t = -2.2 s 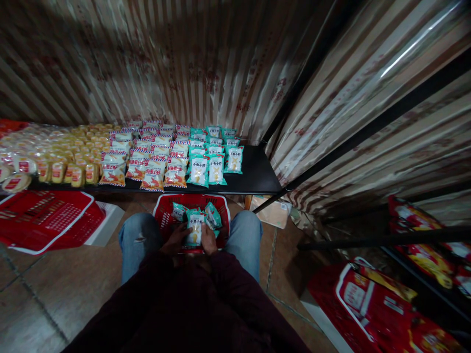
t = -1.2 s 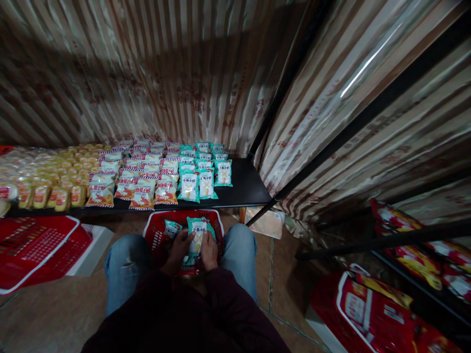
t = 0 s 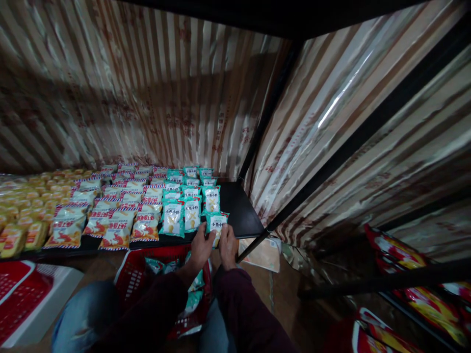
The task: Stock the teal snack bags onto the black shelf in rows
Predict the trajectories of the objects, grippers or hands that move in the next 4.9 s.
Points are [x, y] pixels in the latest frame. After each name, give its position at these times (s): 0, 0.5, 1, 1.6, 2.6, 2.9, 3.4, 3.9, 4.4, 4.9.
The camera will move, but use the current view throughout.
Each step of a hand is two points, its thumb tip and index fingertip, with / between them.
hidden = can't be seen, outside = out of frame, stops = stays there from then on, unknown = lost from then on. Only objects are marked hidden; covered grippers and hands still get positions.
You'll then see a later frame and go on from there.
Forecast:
teal snack bag: [216, 228] [218, 216] [217, 210] stops
left hand: [216, 233]/[210, 224] [213, 230]/[210, 217] [213, 228]/[211, 215] [213, 230]/[211, 213] [213, 232]/[211, 213] [214, 233]/[212, 214] [213, 231]/[209, 211] [217, 222]/[206, 206] [214, 222]/[206, 207] [215, 227]/[210, 210]
right hand: [227, 226]/[221, 229] [227, 213]/[224, 215] [225, 207]/[222, 208] [223, 206]/[220, 207] [222, 207]/[224, 203] [220, 208]/[220, 204] [220, 206]/[223, 203] [219, 202]/[220, 200] [220, 202]/[219, 203] [221, 206]/[225, 202]

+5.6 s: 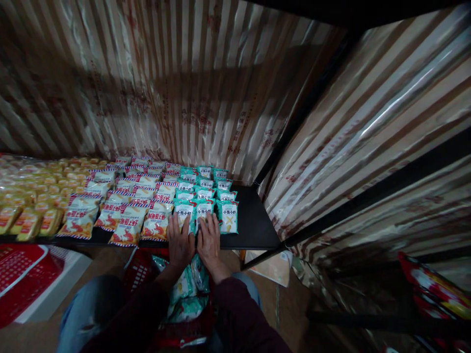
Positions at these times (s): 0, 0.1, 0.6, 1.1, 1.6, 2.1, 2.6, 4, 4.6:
left hand: [191, 232]/[189, 217] [190, 231]/[188, 216] [189, 231]/[186, 216] [202, 230]/[204, 215] [220, 199]/[222, 191] [221, 194]/[218, 196] [213, 188]/[219, 187] [210, 186]/[215, 185] [236, 225]/[240, 209]
right hand: [202, 231]/[199, 219] [201, 231]/[199, 218] [198, 231]/[199, 216] [225, 221]/[231, 207] [246, 191]/[241, 190] [238, 183]/[229, 184] [243, 182]/[233, 183] [242, 181]/[233, 182] [245, 190]/[234, 187]

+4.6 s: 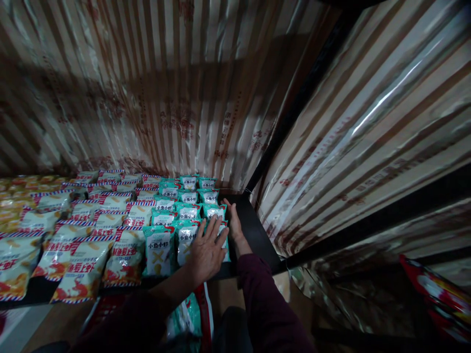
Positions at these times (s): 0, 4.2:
left hand: [226, 251]/[229, 229] outside
right hand: [235, 202]/[223, 198] outside/[161, 331]

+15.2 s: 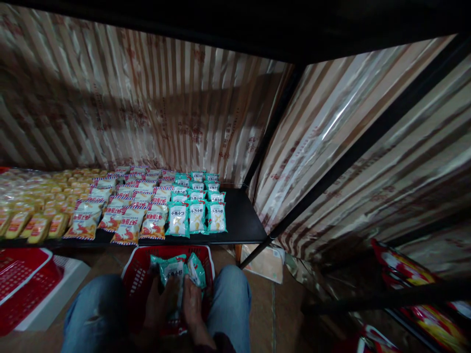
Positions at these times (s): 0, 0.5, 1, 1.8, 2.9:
teal snack bag: hidden [172, 278] [177, 278] [235, 237] [241, 208]

